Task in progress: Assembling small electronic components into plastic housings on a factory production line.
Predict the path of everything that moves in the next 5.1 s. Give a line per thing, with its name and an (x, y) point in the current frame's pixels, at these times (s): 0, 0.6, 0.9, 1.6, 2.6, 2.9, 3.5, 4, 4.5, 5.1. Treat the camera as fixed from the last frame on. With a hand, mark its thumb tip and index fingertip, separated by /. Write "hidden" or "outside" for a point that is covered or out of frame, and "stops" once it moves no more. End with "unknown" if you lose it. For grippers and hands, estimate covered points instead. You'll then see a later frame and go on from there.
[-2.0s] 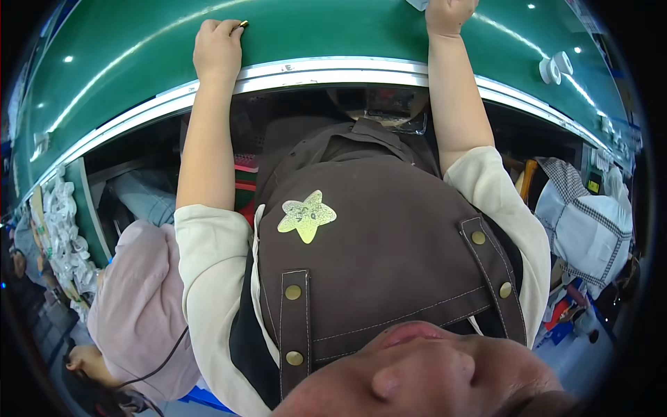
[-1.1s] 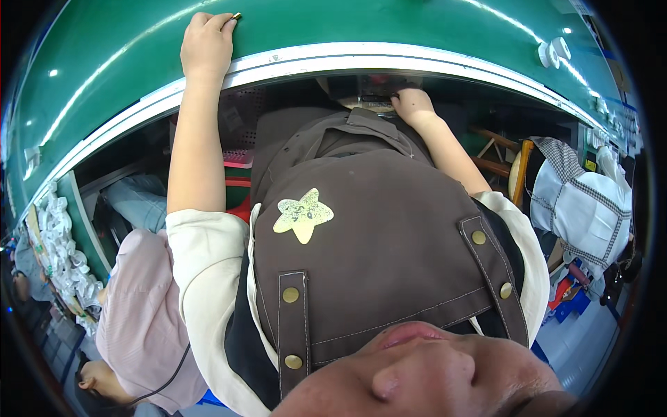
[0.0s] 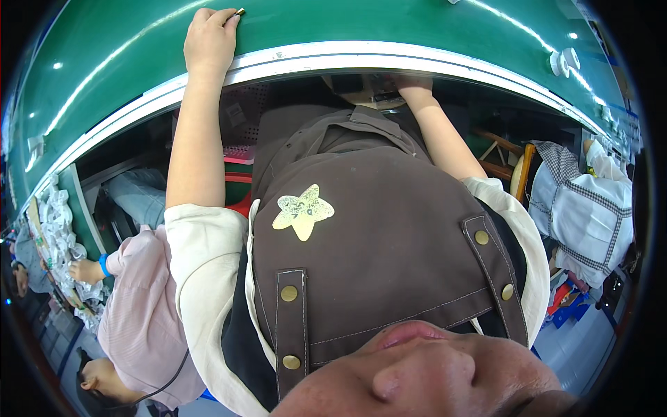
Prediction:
right hand: (389, 63)/(395, 50) (404, 56)/(410, 47) (423, 46)/(417, 41) (387, 57)/(389, 52) (392, 63)/(394, 63) (382, 63)/(385, 48) (394, 51)/(395, 43) (394, 85)/(404, 81) (359, 43)/(361, 45) (340, 26)/(343, 25)

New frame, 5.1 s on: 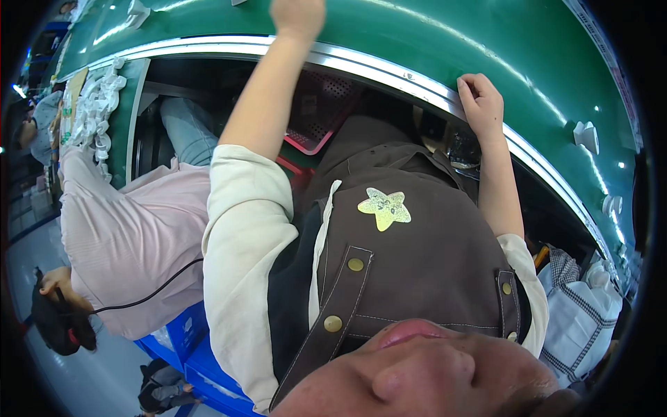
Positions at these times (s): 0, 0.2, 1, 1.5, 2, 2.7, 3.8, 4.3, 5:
black and gold batteries: hidden hidden outside (405, 25) (422, 55) (431, 60) (430, 81) (417, 57) (431, 67)
white toilet-shaped plastic housing: (240, 2) outside outside (434, 29) (444, 63) (457, 71) (452, 82) (454, 69) (450, 71)
left hand: outside outside outside (420, 42)/(416, 34) (427, 60)/(421, 48) (427, 66)/(444, 52) (437, 101)/(443, 69) (418, 60)/(424, 22) (432, 73)/(445, 67)
right hand: (460, 81)/(462, 81) (458, 80)/(460, 80) (419, 25)/(414, 21) (456, 22)/(422, 15) (469, 68)/(442, 32) (477, 83)/(443, 30) (470, 69)/(424, 54) (482, 67)/(436, 31) (472, 67)/(435, 31)

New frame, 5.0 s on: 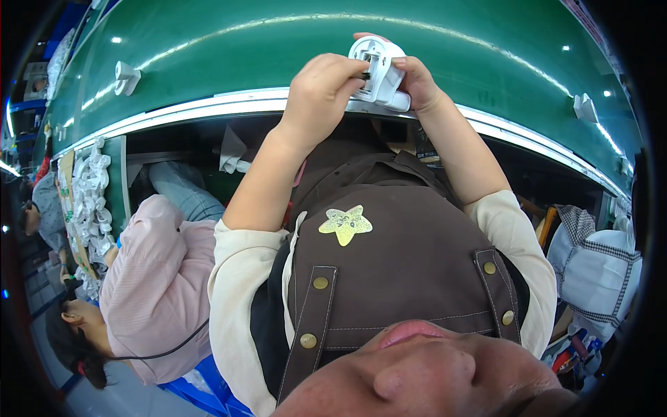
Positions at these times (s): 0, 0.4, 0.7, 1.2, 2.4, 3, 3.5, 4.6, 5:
black and gold batteries: (366, 75) (369, 73) (373, 68) hidden hidden hidden (388, 53) (419, 57) (385, 33)
white toilet-shaped plastic housing: (379, 73) (384, 75) (385, 73) (361, 61) (584, 211) (372, 34) (388, 28) (455, 35) (434, 47)
left hand: (358, 83)/(366, 72) (364, 79)/(375, 76) (370, 79)/(377, 71) (355, 59)/(339, 32) (328, 64)/(326, 53) (321, 61)/(324, 56) (321, 61)/(323, 56) (411, 57)/(415, 48) (398, 38)/(395, 23)
right hand: (398, 60)/(358, 38) (395, 59)/(359, 51) (399, 55)/(358, 44) (390, 61)/(368, 29) (586, 169)/(591, 139) (398, 34)/outside (403, 33)/(414, 6) (485, 35)/(462, 26) (470, 51)/(441, 39)

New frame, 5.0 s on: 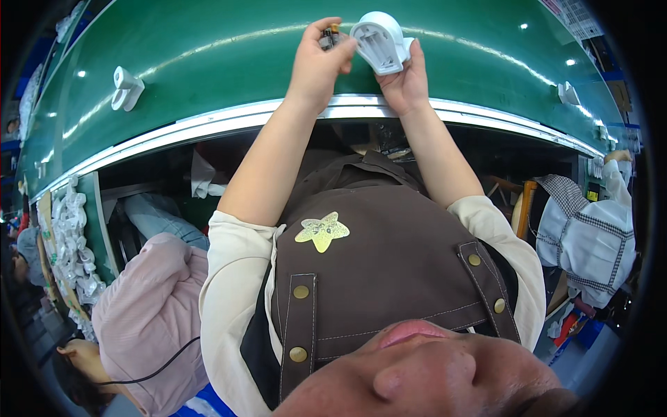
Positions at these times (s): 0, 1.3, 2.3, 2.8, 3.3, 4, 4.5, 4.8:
black and gold batteries: (330, 36) (306, 59) (293, 63) (286, 65) (300, 77) (310, 72) (313, 70) (321, 68)
white toilet-shaped plastic housing: (381, 43) (389, 44) (445, 43) stops
white toilet-shaped plastic housing: (126, 89) (126, 89) (288, 75) (316, 70) (319, 65) (326, 59) (322, 60) (318, 66)
left hand: (344, 39)/(339, 26) (319, 67)/(307, 54) (281, 72)/(285, 85) (292, 72)/(295, 56) (307, 83)/(304, 67) (324, 70)/(309, 67) (319, 80)/(305, 67) (327, 80)/(312, 58)
right hand: (419, 42)/(389, 34) (417, 44)/(429, 32) (343, 44)/(304, 53) (348, 54)/(318, 56) (345, 52)/(319, 54) (351, 50)/(323, 50) (353, 51)/(322, 50) (359, 53)/(330, 50)

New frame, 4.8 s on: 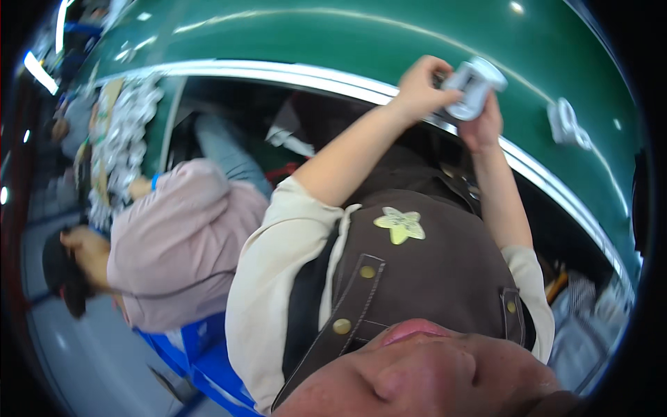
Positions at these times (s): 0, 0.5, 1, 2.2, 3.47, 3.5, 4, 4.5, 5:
black and gold batteries: (453, 81) (452, 77) (451, 83) (457, 77) (471, 88) (472, 88) hidden hidden hidden
white toilet-shaped plastic housing: (473, 88) (470, 86) (465, 86) (471, 82) (475, 86) (476, 86) (533, 239) (471, 51) (453, 45)
left hand: (455, 95)/(448, 69) (441, 84)/(449, 71) (446, 92)/(445, 70) (457, 91)/(460, 70) (468, 122)/(477, 91) (465, 120)/(474, 89) (419, 73)/(418, 59) (419, 69)/(418, 66) (412, 68)/(414, 64)
right hand: (489, 85)/(465, 69) (489, 81)/(464, 67) (478, 80)/(455, 69) (478, 81)/(461, 68) (495, 84)/(475, 72) (500, 86)/(479, 72) (592, 194)/(588, 121) (482, 59)/(501, 35) (452, 53)/(464, 16)

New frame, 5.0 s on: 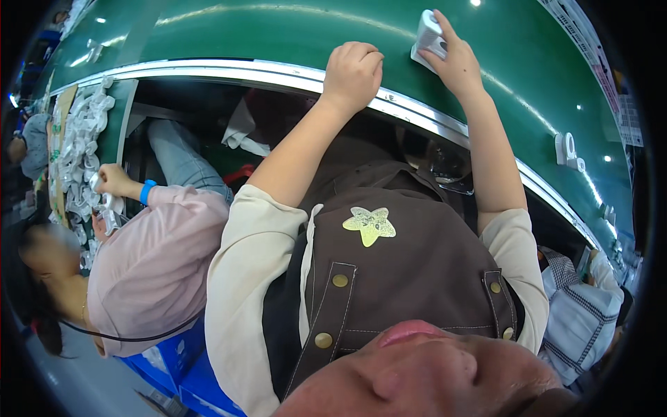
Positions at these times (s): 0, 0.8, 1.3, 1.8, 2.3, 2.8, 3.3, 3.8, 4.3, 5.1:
black and gold batteries: hidden (447, 73) (413, 51) (376, 31) (351, 40) (352, 42) (353, 40) (341, 38) hidden hidden
white toilet-shaped plastic housing: (428, 40) (481, 59) (488, 63) (490, 62) (499, 78) stops
white toilet-shaped plastic housing: hidden hidden hidden hidden hidden hidden hidden (207, 22) (207, 22) outside
left hand: (378, 64)/(380, 60) (441, 82)/(444, 72) (454, 77)/(453, 72) (375, 25)/(380, 23) (349, 45)/(345, 41) (352, 46)/(348, 40) (352, 47)/(348, 40) (344, 44)/(341, 36) (281, 13)/(281, 14) (305, 3)/outside
right hand: (422, 49)/(438, 10) (467, 66)/(491, 42) (475, 67)/(497, 47) (484, 66)/(505, 49) (504, 76)/(531, 65) (506, 359)/(540, 386) (482, 386)/(529, 413) (506, 315)/(551, 335) (429, 99)/(437, 76) (423, 94)/(442, 59)

